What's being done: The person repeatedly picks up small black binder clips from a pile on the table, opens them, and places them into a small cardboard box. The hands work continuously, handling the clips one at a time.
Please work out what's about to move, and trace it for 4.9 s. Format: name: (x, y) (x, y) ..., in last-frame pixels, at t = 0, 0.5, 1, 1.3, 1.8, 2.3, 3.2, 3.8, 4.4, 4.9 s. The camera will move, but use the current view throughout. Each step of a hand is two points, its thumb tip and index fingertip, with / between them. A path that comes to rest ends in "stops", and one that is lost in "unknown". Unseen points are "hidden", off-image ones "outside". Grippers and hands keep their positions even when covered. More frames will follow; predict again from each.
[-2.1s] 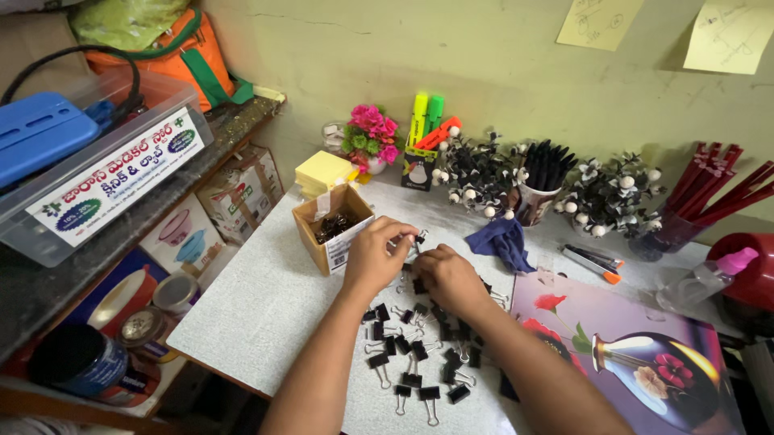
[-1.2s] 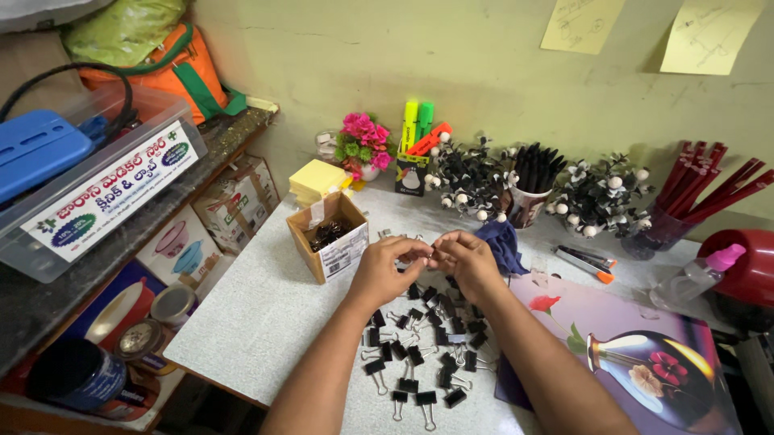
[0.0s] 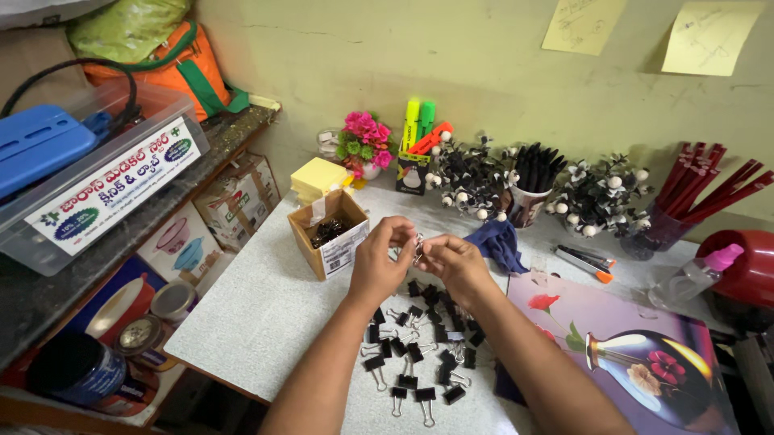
small black binder clip: (418, 249) (421, 245) (328, 226) hidden hidden hidden hidden hidden hidden hidden
small black binder clip: hidden hidden hidden hidden (407, 263) (421, 249) (428, 251) stops
left hand: (413, 241)/(407, 224) (427, 257)/(429, 233) (336, 218)/(334, 211) (385, 225)/(388, 218) (402, 255)/(410, 245) (408, 258)/(417, 248) (421, 260)/(424, 251) (421, 255)/(424, 249) (420, 249)/(426, 244) (432, 257)/(425, 234)
right hand: (432, 246)/(427, 248) (435, 245)/(432, 247) (419, 286)/(395, 272) (417, 283)/(407, 274) (417, 290)/(408, 279) (435, 253)/(428, 243) (439, 249)/(434, 243) (443, 251)/(436, 244) (438, 248)/(438, 236) (440, 249)/(431, 244)

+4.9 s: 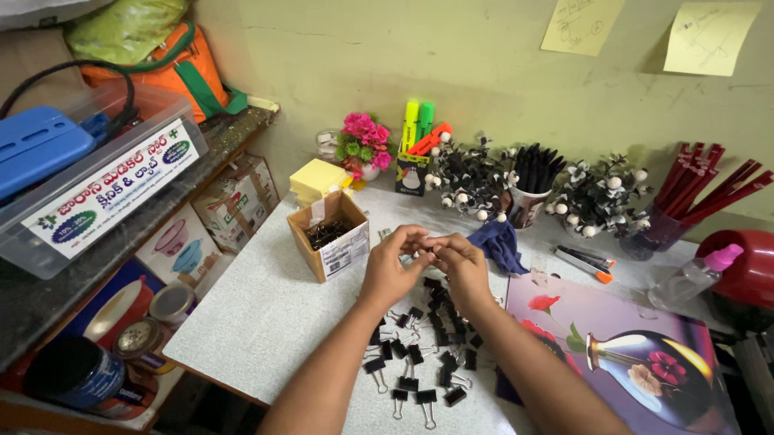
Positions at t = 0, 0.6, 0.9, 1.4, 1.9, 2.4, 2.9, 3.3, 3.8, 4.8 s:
small black binder clip: hidden hidden hidden hidden hidden (432, 276) (432, 254) (432, 255) (433, 253) (424, 241)
left hand: (430, 256)/(424, 233) (435, 253)/(424, 247) (427, 242)/(426, 239) (420, 249)/(423, 239) (412, 246)/(411, 229) (359, 213)/(362, 206) (423, 259)/(427, 249) (421, 257)/(426, 247) (419, 256)/(423, 244) (420, 246)/(422, 222)
right hand: (439, 248)/(429, 243) (448, 250)/(447, 226) (444, 252)/(437, 226) (430, 245)/(430, 241) (435, 245)/(428, 239) (429, 286)/(428, 274) (440, 248)/(435, 243) (443, 245)/(438, 240) (443, 245)/(435, 242) (429, 251)/(424, 227)

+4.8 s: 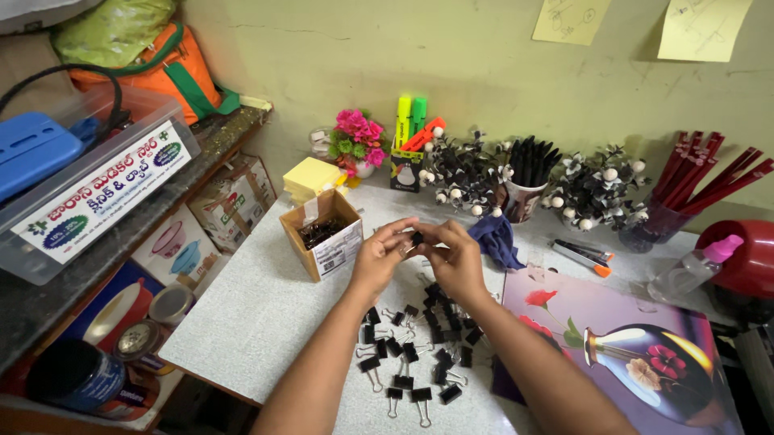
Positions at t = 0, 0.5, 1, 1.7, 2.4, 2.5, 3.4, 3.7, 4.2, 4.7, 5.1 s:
small black binder clip: (416, 238) (409, 239) (404, 237) (400, 248) hidden hidden hidden hidden hidden hidden hidden
small black binder clip: (359, 319) (359, 319) (359, 319) (359, 319) (359, 319) (359, 317) (429, 242) (431, 246) (421, 242) (421, 247) hidden
left hand: (412, 243)/(414, 219) (402, 237)/(408, 232) (397, 230)/(402, 227) (395, 240)/(400, 224) (329, 217)/(321, 203) (335, 217)/(325, 206) (411, 249)/(421, 239) (412, 253)/(422, 243) (407, 246)/(410, 237) (419, 238)/(426, 230) (382, 221)/(373, 215)
right hand: (421, 248)/(415, 224) (415, 250)/(418, 227) (421, 244)/(422, 219) (405, 262)/(408, 235) (386, 325)/(363, 313) (381, 333)/(361, 313) (437, 230)/(429, 243) (436, 230)/(429, 243) (429, 233)/(419, 240) (426, 239)/(430, 242) (439, 235)/(432, 227)

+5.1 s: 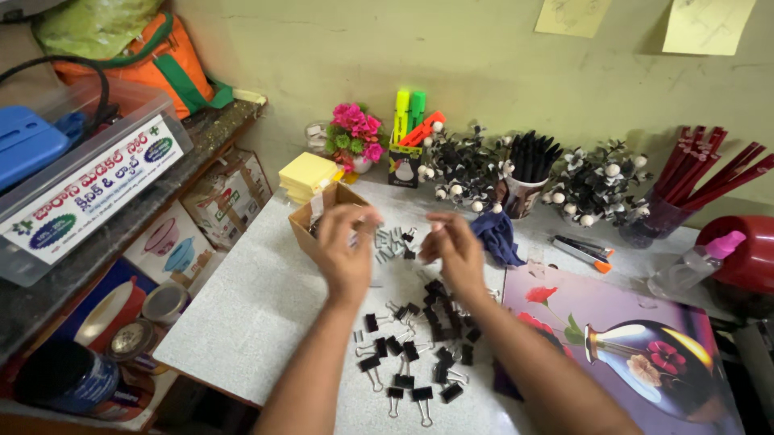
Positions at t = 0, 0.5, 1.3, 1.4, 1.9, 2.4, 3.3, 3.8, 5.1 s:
small black binder clip: (409, 255) (410, 249) (412, 239) (417, 241) (419, 240) (415, 241) (407, 238) (313, 228) hidden
left hand: (380, 217)/(371, 211) (393, 227)/(392, 221) (403, 250)/(411, 239) (405, 249)/(411, 239) (408, 246)/(415, 236) (411, 244)/(409, 232) (401, 235)/(399, 221) (320, 211)/(314, 204) (401, 246)/(406, 234)
right hand: (438, 230)/(430, 222) (419, 274)/(403, 258) (422, 242)/(421, 239) (424, 236)/(422, 235) (424, 234)/(425, 233) (424, 234)/(419, 232) (408, 251)/(405, 236) (424, 249)/(406, 227) (427, 236)/(425, 229)

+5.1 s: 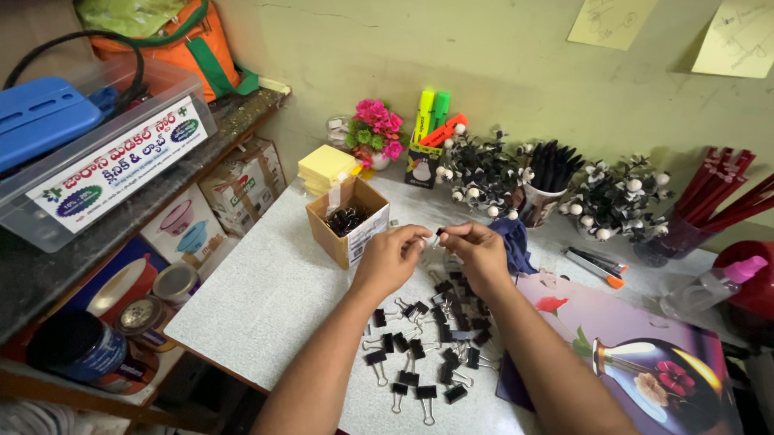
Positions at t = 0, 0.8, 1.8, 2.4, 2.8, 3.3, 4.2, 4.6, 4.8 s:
left hand: (422, 244)/(428, 233) (424, 240)/(426, 234) (427, 237)/(427, 229) (432, 232)/(429, 218) (428, 229)/(427, 218) (366, 192)/(363, 186) (424, 254)/(435, 242) (428, 249)/(434, 246) (427, 246)/(435, 241)
right hand: (446, 238)/(445, 230) (446, 243)/(439, 231) (440, 239)/(441, 229) (437, 243)/(434, 229) (432, 245)/(425, 234) (464, 275)/(449, 269) (445, 253)/(440, 238) (448, 241)/(445, 238) (448, 241)/(446, 238)

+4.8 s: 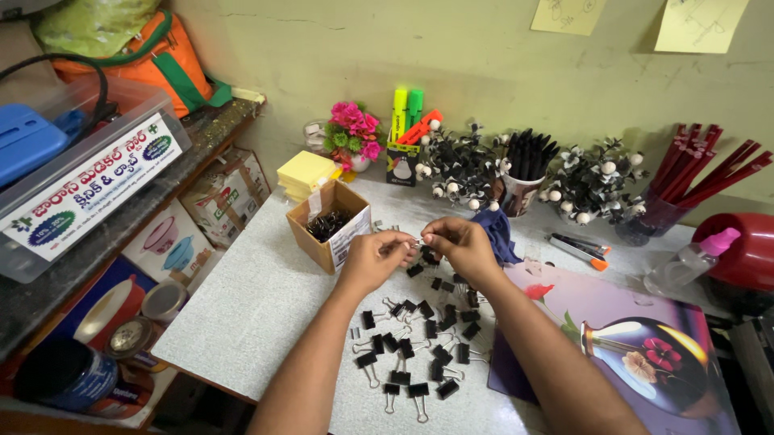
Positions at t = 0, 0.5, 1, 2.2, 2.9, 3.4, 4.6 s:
left hand: (407, 245)/(414, 240) (407, 247)/(410, 236) (421, 252)/(414, 228) (420, 255)/(421, 240) (424, 251)/(424, 233) (416, 245)/(416, 235) (409, 234)/(411, 225)
right hand: (426, 239)/(425, 236) (422, 244)/(415, 238) (421, 248)/(418, 236) (431, 265)/(424, 255) (430, 234)/(430, 234) (429, 236)/(426, 231) (425, 236)/(422, 229)

